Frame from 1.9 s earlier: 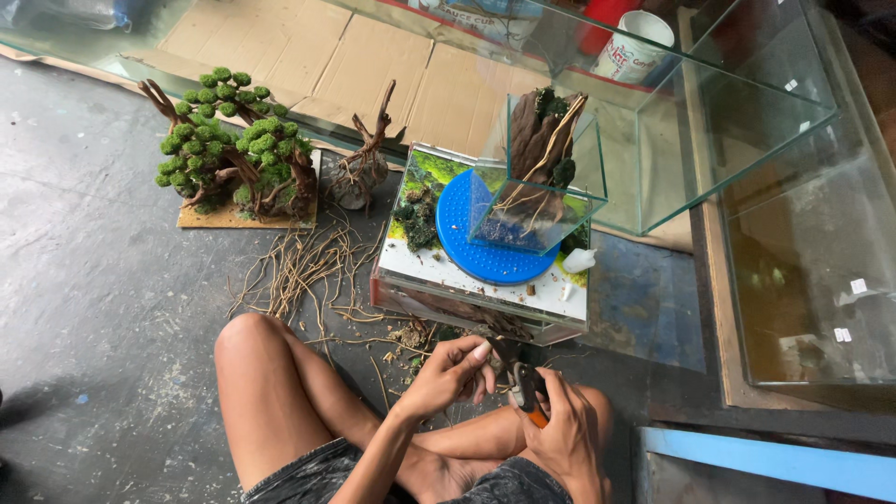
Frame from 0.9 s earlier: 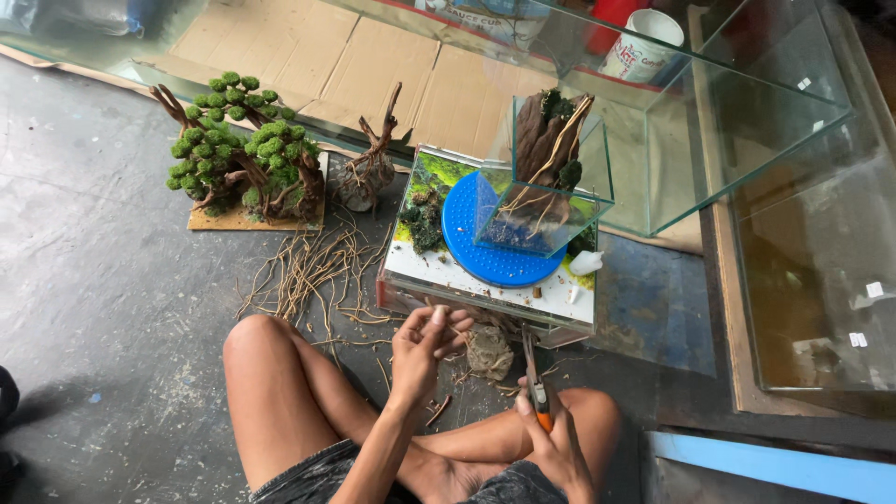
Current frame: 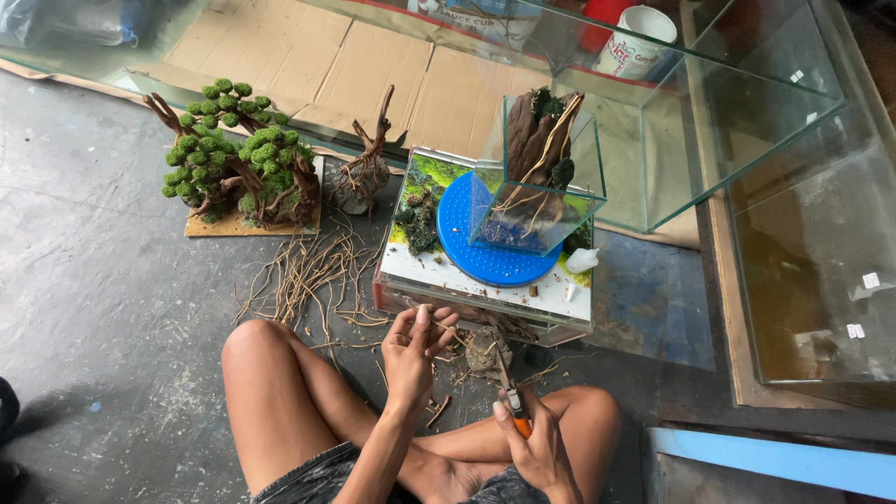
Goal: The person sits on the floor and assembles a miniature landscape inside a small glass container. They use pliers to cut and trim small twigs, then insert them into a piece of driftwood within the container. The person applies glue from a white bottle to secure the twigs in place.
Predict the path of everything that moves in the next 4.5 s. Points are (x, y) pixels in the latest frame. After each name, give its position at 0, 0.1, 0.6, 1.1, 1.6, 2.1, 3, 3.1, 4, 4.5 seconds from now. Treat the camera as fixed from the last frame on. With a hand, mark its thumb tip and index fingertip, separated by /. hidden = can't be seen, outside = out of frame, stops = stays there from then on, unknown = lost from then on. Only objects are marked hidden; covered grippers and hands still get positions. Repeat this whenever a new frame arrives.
orange-handled pliers: (514, 399) (514, 398) (516, 400) (511, 388) (430, 400) (446, 401) stops
thin tan twig: (438, 319) (439, 320) (443, 322) (443, 323) (473, 241) (550, 181) (568, 91) (573, 82) hidden hidden
left hand: (424, 312)/(430, 314) (424, 312)/(430, 313) (429, 312)/(435, 313) (413, 310)/(421, 306) (447, 232)/(440, 213) (525, 185)/(513, 182) (552, 122)/(554, 117) (553, 121)/(553, 120) (513, 143)/(512, 140) (514, 150)/(512, 149)
right hand: (499, 406)/(499, 397) (500, 405)/(500, 398) (501, 408)/(504, 407) (494, 397)/(487, 388) (424, 422)/(442, 377) (602, 208)/(575, 195) (563, 92)/(561, 103) (571, 87)/(564, 102) (586, 145)/(603, 127) (587, 148)/(602, 128)

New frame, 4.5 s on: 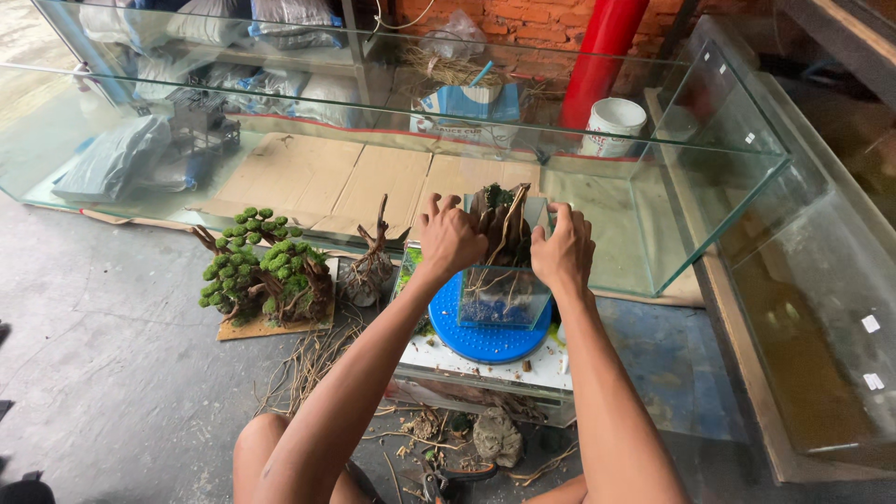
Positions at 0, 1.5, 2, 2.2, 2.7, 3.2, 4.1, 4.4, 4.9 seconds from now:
thin tan twig: hidden hidden (501, 189) (510, 190) (532, 193) (514, 195) (483, 228) (506, 225) hidden
left hand: (478, 239)/(479, 239) (480, 196)/(481, 195) (501, 181)/(490, 188) (503, 184)/(500, 179) (499, 199)/(500, 206) (515, 207)/(516, 198) (483, 234)/(480, 231) (488, 235)/(485, 229) (498, 233)/(494, 228)
right hand: (539, 230)/(551, 213) (535, 219)/(549, 200) (533, 212)/(534, 215) (537, 208)/(533, 209) (554, 180)/(553, 186) (516, 183)/(522, 194) (482, 218)/(482, 224) (518, 198)/(523, 188) (547, 218)/(555, 204)

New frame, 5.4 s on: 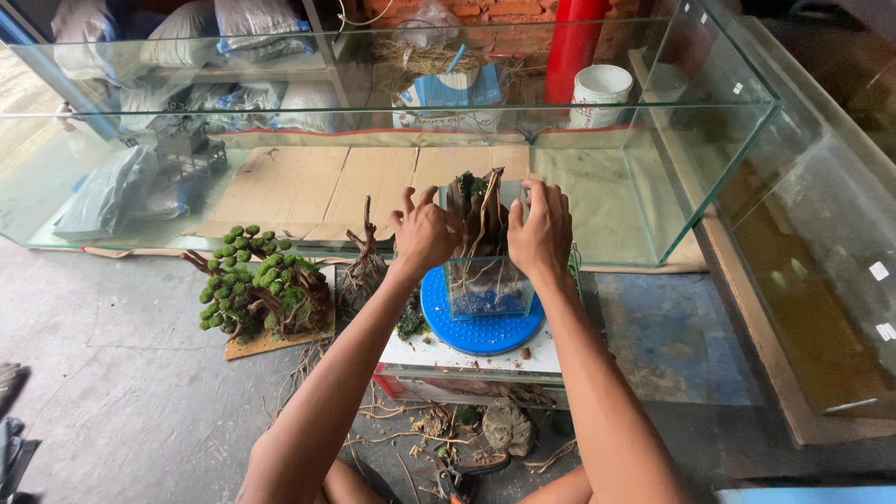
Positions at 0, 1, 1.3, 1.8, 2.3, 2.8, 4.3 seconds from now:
left hand: (461, 238)/(462, 236) (463, 237)/(456, 232) (457, 236)/(451, 234) (444, 201)/(448, 192) (481, 247)/(478, 241) (487, 248)/(485, 248) (484, 219)/(485, 219)
right hand: (517, 205)/(524, 188) (518, 210)/(522, 192) (517, 212)/(520, 195) (518, 212)/(520, 195) (517, 215)/(519, 199) (515, 216)/(518, 199) (510, 196)/(516, 208)

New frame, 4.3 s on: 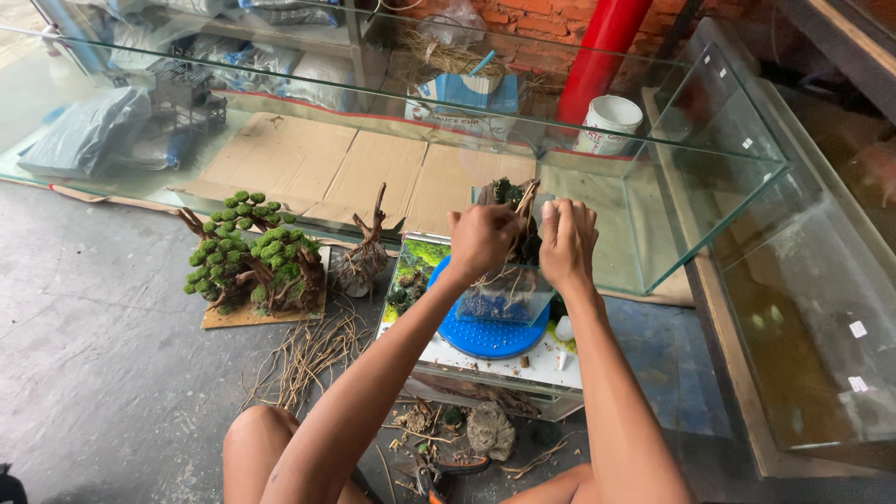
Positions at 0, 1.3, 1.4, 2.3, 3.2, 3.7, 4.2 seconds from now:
thin tan twig: (533, 204) (534, 214) (540, 213) (534, 224) (548, 227) (547, 226) (545, 220)
left hand: (522, 225)/(520, 225) (515, 251)/(509, 246) (525, 254)/(514, 252) (491, 222)/(476, 194) stops

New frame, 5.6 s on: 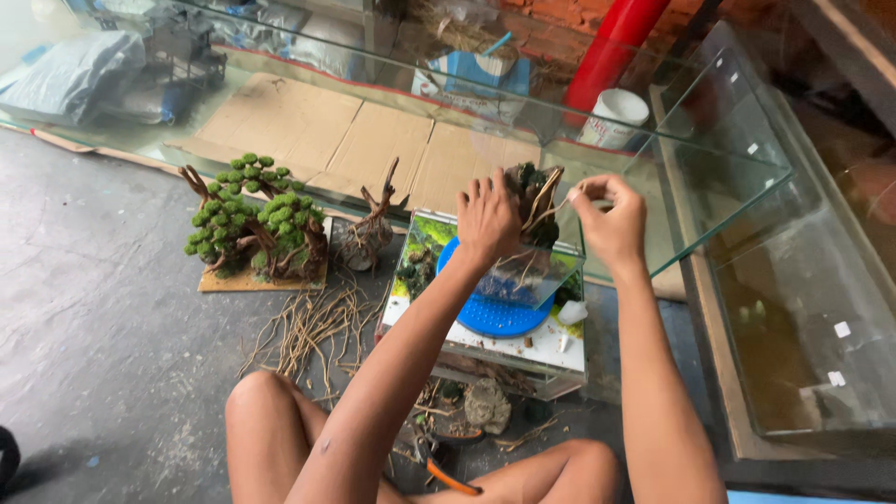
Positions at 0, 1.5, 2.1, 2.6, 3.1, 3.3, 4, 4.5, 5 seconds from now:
thin tan twig: (556, 209) (415, 415) (428, 418) (443, 421) (458, 418) (456, 417) (356, 410) (366, 395) (366, 395)
left hand: (517, 203)/(499, 175) (421, 423)/(424, 421) (398, 381)/(408, 378) (392, 397)/(401, 396) (424, 421)/(426, 417) (427, 417)/(426, 416) (402, 391)/(402, 396) (405, 390)/(413, 397) (458, 435)/(461, 426)
right hand: (575, 194)/(579, 191) (438, 421)/(440, 418) (453, 437)/(445, 442) (508, 439)/(493, 430) (532, 424)/(529, 407) (545, 421)/(546, 409) (544, 424)/(542, 420) (506, 452)/(506, 452) (492, 445)/(492, 440)

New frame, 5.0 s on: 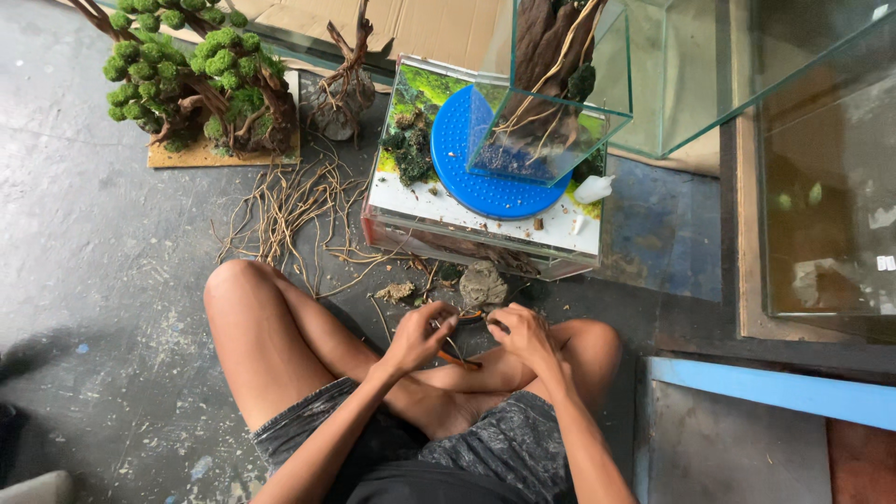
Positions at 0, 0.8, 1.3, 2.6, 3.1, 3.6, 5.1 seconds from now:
short thin tan twig: (469, 318) (512, 223) (480, 211) outside outside outside outside
left hand: (456, 323)/(459, 314) (504, 263)/(500, 253) (492, 236)/(488, 230) outside outside outside (573, 26)/(580, 12)
right hand: (491, 329)/(491, 323) (499, 229)/(502, 224) (504, 245)/(510, 243) (524, 285)/(520, 275) (514, 306)/(507, 304) (691, 124)/(680, 112) outside

